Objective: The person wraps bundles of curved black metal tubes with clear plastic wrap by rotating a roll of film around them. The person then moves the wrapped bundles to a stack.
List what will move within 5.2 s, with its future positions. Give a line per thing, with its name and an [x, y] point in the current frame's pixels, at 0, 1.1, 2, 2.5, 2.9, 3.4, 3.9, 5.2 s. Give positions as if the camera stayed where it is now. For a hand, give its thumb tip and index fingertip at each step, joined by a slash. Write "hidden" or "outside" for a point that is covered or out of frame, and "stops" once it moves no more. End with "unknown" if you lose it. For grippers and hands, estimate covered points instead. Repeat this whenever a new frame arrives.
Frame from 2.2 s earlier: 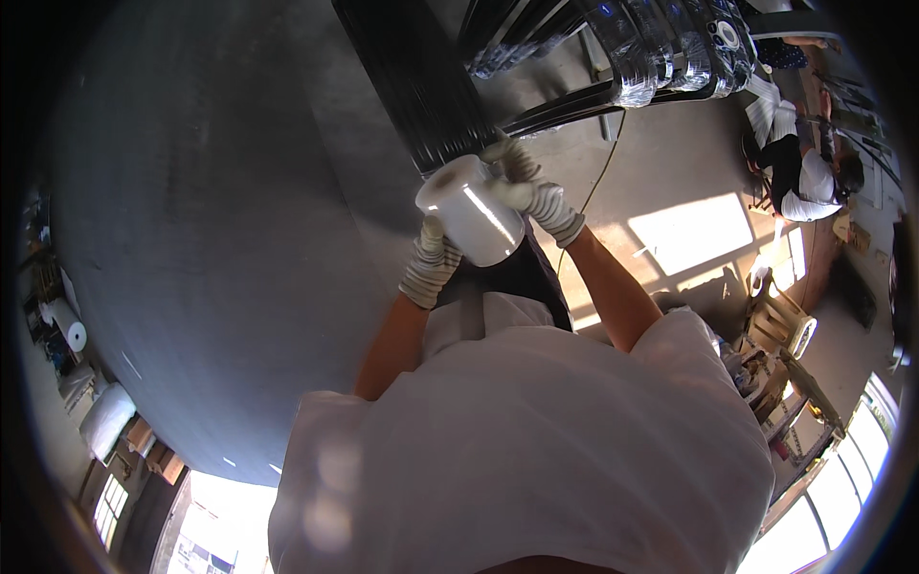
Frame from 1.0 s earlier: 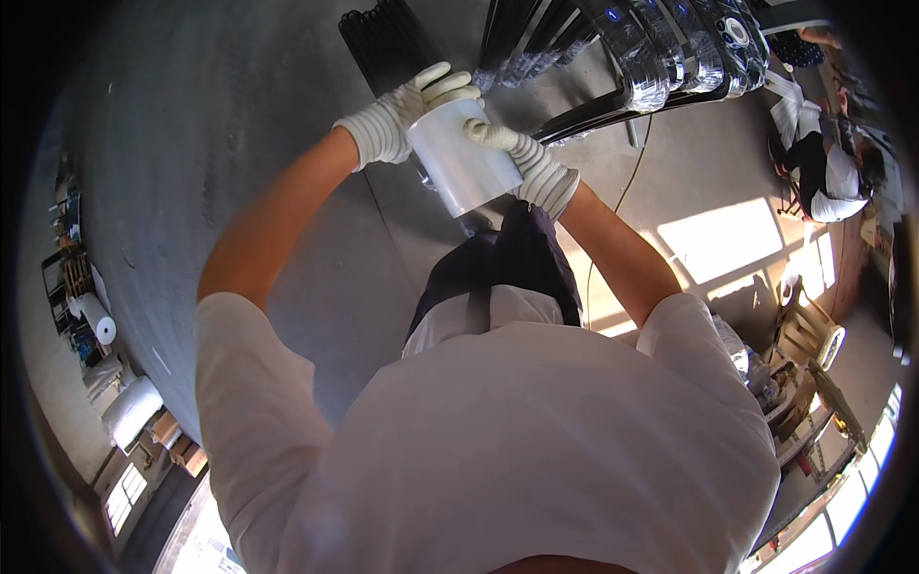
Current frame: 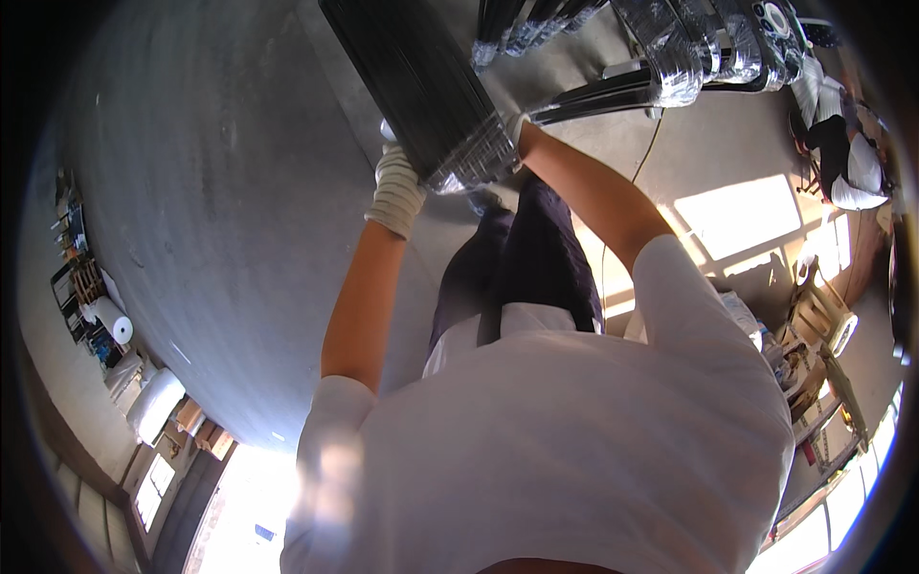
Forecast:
roll of clear plastic film: [391, 133] [403, 129] [498, 239] [506, 211] [529, 216] [549, 211] hidden [417, 141]
bundle of curved black tubes: [424, 93] [496, 88] [473, 104] [473, 104] [473, 104] [464, 89] [426, 76] [396, 72]
left hand: [429, 155]/[419, 147] [428, 112]/[382, 123] [510, 271]/[459, 212] [516, 216]/[477, 171] [508, 230]/[500, 178] [444, 125]/[533, 92] [453, 145]/[521, 81] [435, 137]/[423, 149]
right hand: [454, 134]/[448, 120] [495, 115]/[511, 72] [504, 251]/[492, 193] [536, 215]/[525, 179] [528, 190]/[537, 159] [548, 201]/[569, 165] [465, 97]/[451, 47] [383, 100]/[371, 19]

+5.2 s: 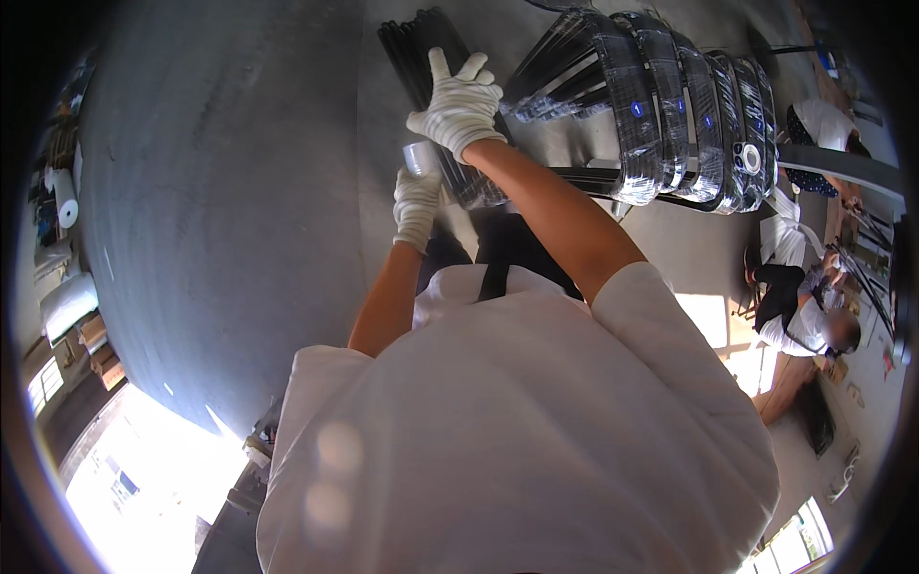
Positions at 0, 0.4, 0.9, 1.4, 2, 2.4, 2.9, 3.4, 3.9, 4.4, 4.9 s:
roll of clear plastic film: [421, 161] [412, 185] [435, 149] [464, 148] [444, 140] [532, 137] [464, 141] [382, 153] [365, 147] [379, 135] [499, 119]
bundle of curved black tubes: [442, 103] [450, 106] [422, 84] [422, 84] [418, 76] [429, 110] [422, 105] [422, 105] [422, 105] [422, 105] [434, 122]
left hand: [437, 164]/[421, 170] [377, 177]/[408, 176] [415, 135]/[423, 156] [446, 140]/[452, 139] [481, 90]/[488, 82] [470, 103]/[469, 98] [436, 152]/[455, 157] [378, 137]/[389, 145] [364, 138]/[357, 128] [379, 78]/[433, 52] [422, 79]/[451, 67]
right hand: [419, 118]/[444, 51] [427, 117]/[444, 59] [428, 157]/[428, 166] [439, 154]/[473, 126] [454, 125]/[453, 116] [513, 126]/[532, 126] [474, 172]/[470, 151] [440, 76]/[446, 64] [347, 127]/[378, 131] [371, 108]/[379, 109] [490, 88]/[497, 99]

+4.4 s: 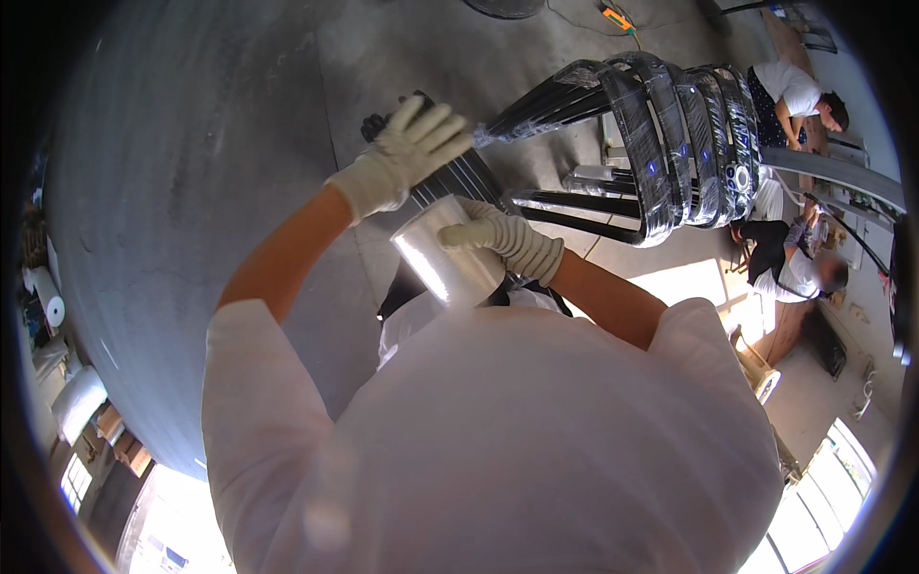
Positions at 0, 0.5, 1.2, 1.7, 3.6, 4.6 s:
roll of clear plastic film: [447, 254] [516, 178] [408, 255] [390, 252] [366, 245] [432, 360]
bundle of curved black tubes: [445, 172] [462, 198] [446, 224] [447, 214] [437, 232] [509, 257]
left hand: [407, 169]/[461, 137] [452, 165]/[481, 150] [397, 242]/[423, 232] [378, 254]/[380, 230] [323, 272]/[349, 224] [396, 391]/[424, 313]
right hand: [441, 237]/[428, 216] [505, 151]/[506, 153] [448, 236]/[453, 200] [449, 217]/[458, 178] [484, 242]/[432, 271] [552, 288]/[503, 301]

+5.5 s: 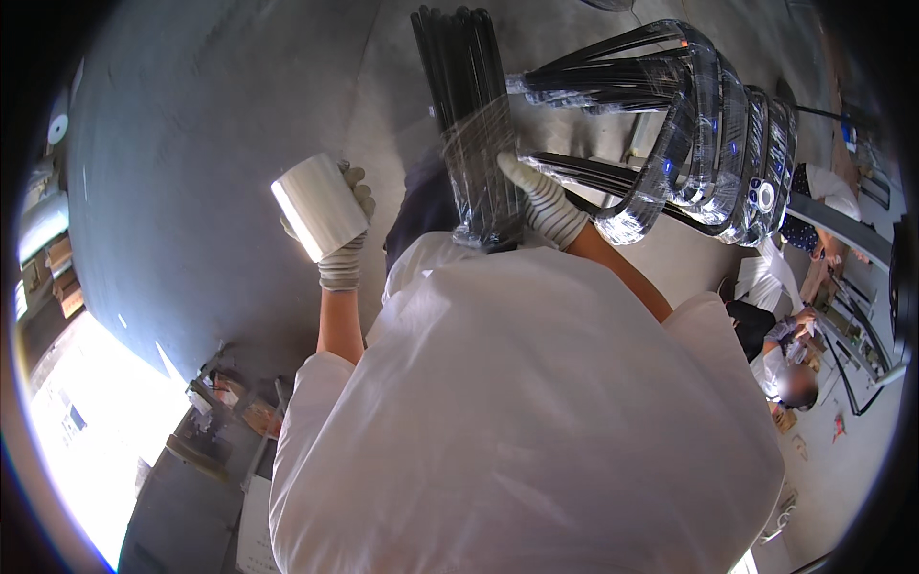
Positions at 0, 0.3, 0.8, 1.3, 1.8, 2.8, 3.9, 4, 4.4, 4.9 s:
roll of clear plastic film: [320, 207] [315, 190] [491, 53] [402, 64] [361, 93] [303, 157] [592, 231] [574, 229] [405, 169] [358, 218]
bundle of curved black tubes: [474, 132] [482, 118] [482, 118] [482, 118] [482, 118] [482, 118] [465, 119] [463, 115] [469, 134] [424, 131]
wrapped bundle of curved black tubes: [668, 151] [668, 151] [668, 151] [665, 149] [626, 77] [660, 100] [659, 78] stops
left hand: [277, 214]/[340, 165] [265, 191]/[341, 133] [438, 4]/[477, 27] [319, 37]/[383, 36] [286, 70]/[364, 62] [305, 128]/[347, 109] [426, 137]/[504, 132] [424, 136]/[503, 131] [456, 155]/[506, 112] [362, 225]/[358, 192]
right hand: [507, 152]/[480, 160] [492, 123]/[489, 114] [526, 45]/[548, 23] [623, 178]/[678, 169] [601, 125]/[633, 82] [646, 130]/[677, 94] [625, 225]/[586, 203] [593, 217]/[568, 203] [437, 190]/[441, 155] [431, 230]/[426, 206]

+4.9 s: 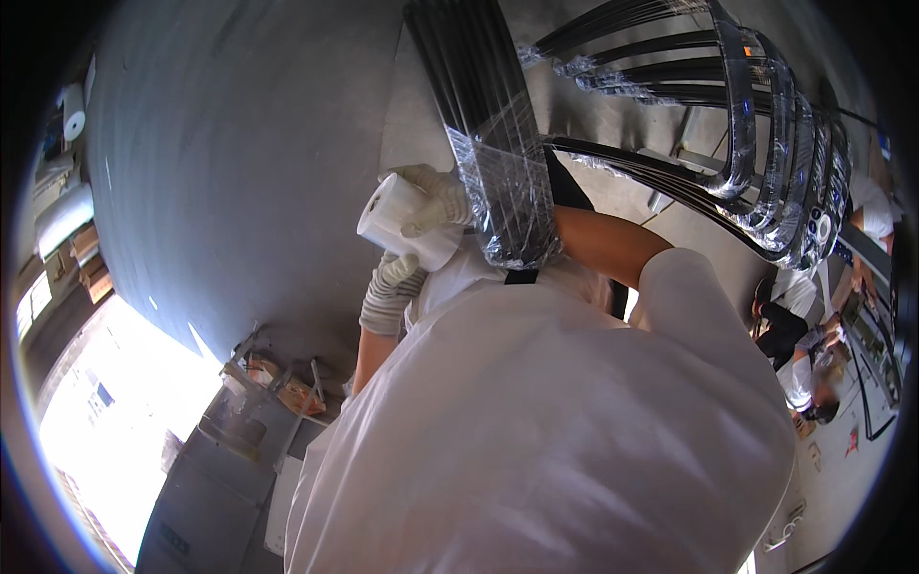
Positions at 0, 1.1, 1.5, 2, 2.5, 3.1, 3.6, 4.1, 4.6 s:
roll of clear plastic film: [409, 222] [577, 223] [692, 214] [562, 191] [436, 182] [447, 138] [526, 172] [650, 212] [448, 147]
bundle of curved black tubes: [488, 136] [488, 136] [583, 92] [560, 95] [569, 38] [569, 38] [569, 38] [536, 41] [537, 69]
left hand: [421, 248]/[411, 201] [620, 321]/[522, 155] [587, 83]/[611, 101] [552, 101]/[538, 95] [452, 214]/[424, 167] [495, 160]/[415, 130] [461, 47]/[540, 15] [505, 67]/[578, 69] [531, 80]/[587, 68]
right hand: [484, 230]/[479, 203] [569, 222]/[578, 135] [748, 212]/[693, 161] [524, 137]/[522, 111] [440, 164]/[416, 156] [590, 134]/[583, 120] [552, 157]/[505, 122] [689, 211]/[633, 174] [448, 111]/[419, 111]

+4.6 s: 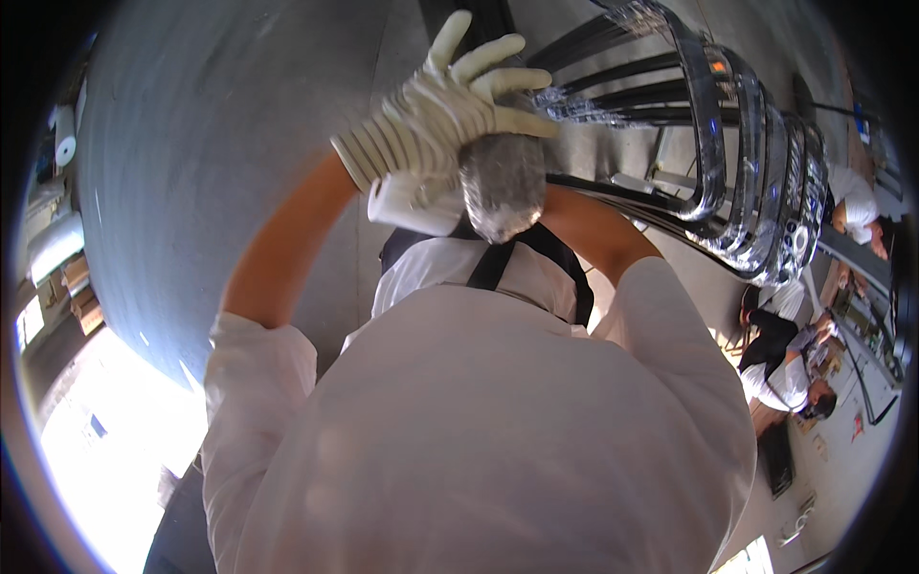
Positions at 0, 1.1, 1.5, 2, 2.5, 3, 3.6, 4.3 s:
roll of clear plastic film: [415, 202] [391, 222] [425, 228] [453, 293] [577, 200] [379, 223] [382, 261] [505, 60]
bundle of curved black tubes: [492, 129] [485, 116] [485, 116] [516, 127] [448, 131] stops
left hand: [490, 135]/[545, 120] [439, 236]/[351, 218] [387, 240]/[382, 205] [480, 155]/[572, 165] [442, 148]/[505, 158] [327, 189]/[265, 175] [369, 297]/[395, 232] [521, 57]/[500, 56]
right hand: [413, 167]/[387, 167] [504, 233]/[513, 177] [413, 222]/[415, 187] [483, 295]/[432, 241] [586, 191]/[570, 161] [388, 233]/[352, 217] [396, 237]/[361, 236] [505, 44]/[507, 25]

